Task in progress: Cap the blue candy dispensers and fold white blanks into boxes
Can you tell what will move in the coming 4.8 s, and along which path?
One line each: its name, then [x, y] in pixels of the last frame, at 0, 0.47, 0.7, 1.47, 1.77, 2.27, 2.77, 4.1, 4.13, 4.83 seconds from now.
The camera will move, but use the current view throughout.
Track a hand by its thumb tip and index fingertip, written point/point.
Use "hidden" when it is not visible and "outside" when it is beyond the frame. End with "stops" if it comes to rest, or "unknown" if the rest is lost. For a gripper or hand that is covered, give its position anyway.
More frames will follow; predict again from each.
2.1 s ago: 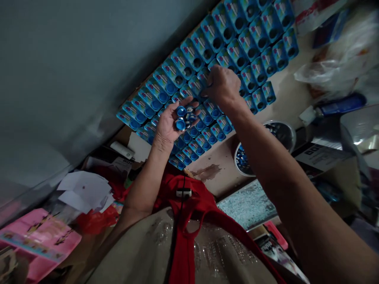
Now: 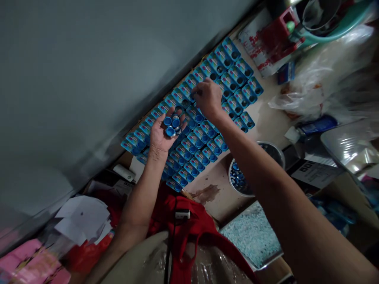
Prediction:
handful of blue caps: [172, 125] [172, 125] [171, 130] [172, 132] [169, 131] [175, 132] [177, 139] [164, 140] [162, 141] [159, 144]
round blue cap: hidden hidden hidden [194, 104] [186, 99] hidden hidden hidden hidden hidden
round blue cap: hidden hidden hidden hidden hidden [175, 117] [188, 112] hidden hidden hidden
left hand: [164, 114]/[172, 107] [163, 114]/[172, 107] [165, 119]/[173, 110] [165, 121]/[173, 115] [161, 119]/[169, 115] [168, 122]/[175, 118] [169, 128]/[178, 123] [154, 130]/[163, 122] stops
right hand: [197, 95]/[192, 94] [191, 98]/[191, 93] [177, 127]/[175, 125] [194, 108]/[191, 105] [187, 102]/[186, 101] [177, 118]/[177, 118] [187, 117]/[184, 114] [178, 121]/[176, 117] [177, 119]/[176, 116] [173, 119]/[175, 115]

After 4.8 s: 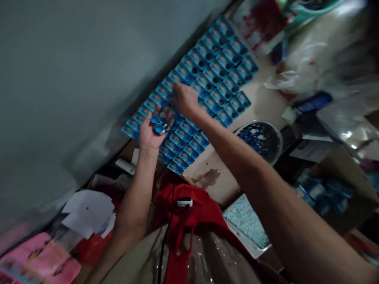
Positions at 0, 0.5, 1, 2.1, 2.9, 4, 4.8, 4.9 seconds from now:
handful of blue caps: [159, 124] [190, 118] [213, 106] [232, 87] [225, 96] [229, 90] [221, 96] [219, 92]
round blue cap: hidden [198, 121] [223, 110] [246, 101] hidden hidden hidden hidden
round blue cap: hidden hidden hidden hidden [234, 102] [246, 97] hidden hidden
left hand: [151, 110]/[159, 103] [184, 106]/[192, 98] [210, 94]/[219, 87] [227, 70]/[234, 64] [224, 81]/[231, 77] [226, 76]/[234, 70] [216, 84]/[224, 74] [215, 82]/[221, 72]
right hand: [172, 100]/[174, 95] [199, 119]/[202, 119] [225, 107]/[223, 108] [246, 97]/[245, 97] [237, 104]/[232, 100] [238, 98]/[244, 100] [246, 109]/[240, 111] [247, 112]/[243, 111]

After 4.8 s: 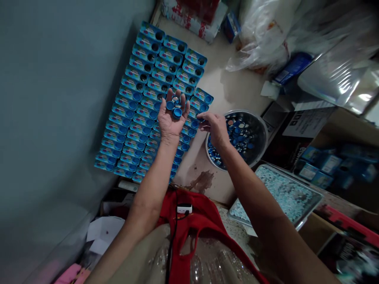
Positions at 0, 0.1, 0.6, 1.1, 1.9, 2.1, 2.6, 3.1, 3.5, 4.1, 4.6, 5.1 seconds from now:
handful of blue caps: [175, 108] [172, 104] [177, 102] [174, 106] [165, 95] [169, 103] [177, 120] [176, 127] [158, 115] [163, 120] [160, 115] [159, 117]
round blue cap: [200, 118] [205, 116] [204, 110] hidden hidden hidden hidden hidden hidden hidden hidden hidden
round blue cap: hidden hidden hidden [181, 110] [191, 83] hidden hidden hidden hidden hidden hidden hidden
round blue cap: hidden hidden hidden hidden hidden hidden hidden [179, 120] [191, 95] hidden hidden hidden
round blue cap: hidden hidden hidden hidden hidden hidden hidden hidden hidden [170, 118] [182, 108] [182, 105]
left hand: [163, 98]/[168, 86] [161, 97]/[165, 84] [164, 91]/[171, 80] [165, 95]/[172, 83] [153, 86]/[161, 76] [157, 92]/[165, 81] [171, 107]/[179, 102] [174, 114]/[180, 109] [149, 100]/[159, 93] [158, 106]/[164, 96] [154, 106]/[159, 95] [152, 111]/[155, 97]
right hand: [201, 115]/[198, 118] [206, 116]/[203, 115] [199, 111]/[201, 108] [183, 109]/[186, 109] [182, 80]/[191, 79] [182, 83]/[189, 83] [182, 114]/[174, 108] [182, 118]/[176, 118] [181, 90]/[188, 93] [170, 122]/[169, 120] [182, 105]/[181, 105] [175, 105]/[177, 103]

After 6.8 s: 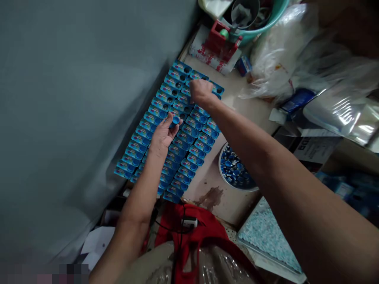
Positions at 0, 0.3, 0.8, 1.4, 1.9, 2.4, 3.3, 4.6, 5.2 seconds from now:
handful of blue caps: [176, 119] [175, 121] [174, 124] [174, 126] [165, 131] [170, 129] [163, 121] hidden hidden
round blue cap: hidden [183, 119] [189, 110] hidden hidden hidden hidden hidden hidden
left hand: [174, 113]/[174, 116] [181, 114]/[179, 117] [170, 117]/[176, 115] [178, 126]/[176, 120] [174, 126]/[171, 126] [172, 125]/[168, 126] [165, 118]/[162, 119] [186, 126]/[175, 112] [240, 162]/[244, 160]

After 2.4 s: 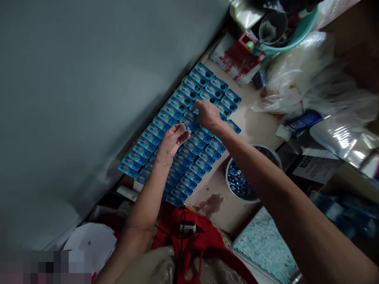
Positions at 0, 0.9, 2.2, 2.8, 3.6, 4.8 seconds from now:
handful of blue caps: [184, 128] [178, 118] hidden hidden hidden hidden
round blue cap: hidden hidden hidden [253, 151] [222, 129] hidden
left hand: [188, 124]/[182, 125] [182, 115]/[177, 116] [200, 127]/[190, 111] [248, 170]/[251, 168] [186, 123]/[171, 104] [190, 121]/[174, 99]
right hand: [193, 115]/[191, 110] [195, 94]/[194, 89] [186, 86]/[184, 81] [256, 157]/[251, 152] [223, 132]/[219, 129] unknown

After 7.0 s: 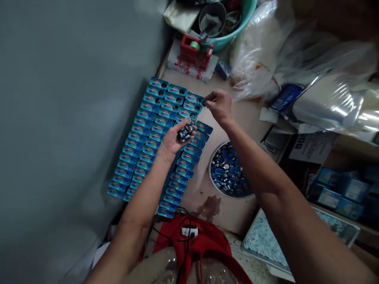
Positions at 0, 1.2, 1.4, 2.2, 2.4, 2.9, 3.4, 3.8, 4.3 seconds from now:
handful of blue caps: [185, 133] [189, 127] [190, 126] [179, 123] [183, 129] [173, 127] [176, 128] [176, 130] [167, 113]
round blue cap: hidden [197, 113] [197, 110] [198, 104] hidden hidden hidden hidden hidden
round blue cap: hidden hidden hidden hidden [188, 124] [196, 111] [196, 108] hidden hidden
round blue cap: hidden hidden hidden hidden hidden hidden hidden [179, 123] [182, 92]
right hand: [205, 102]/[203, 101] [198, 117]/[191, 116] [201, 110]/[196, 110] [194, 111]/[191, 107] [190, 127]/[182, 124] [198, 113]/[195, 112] [188, 112]/[191, 108] [180, 125]/[175, 127] [180, 90]/[181, 88]

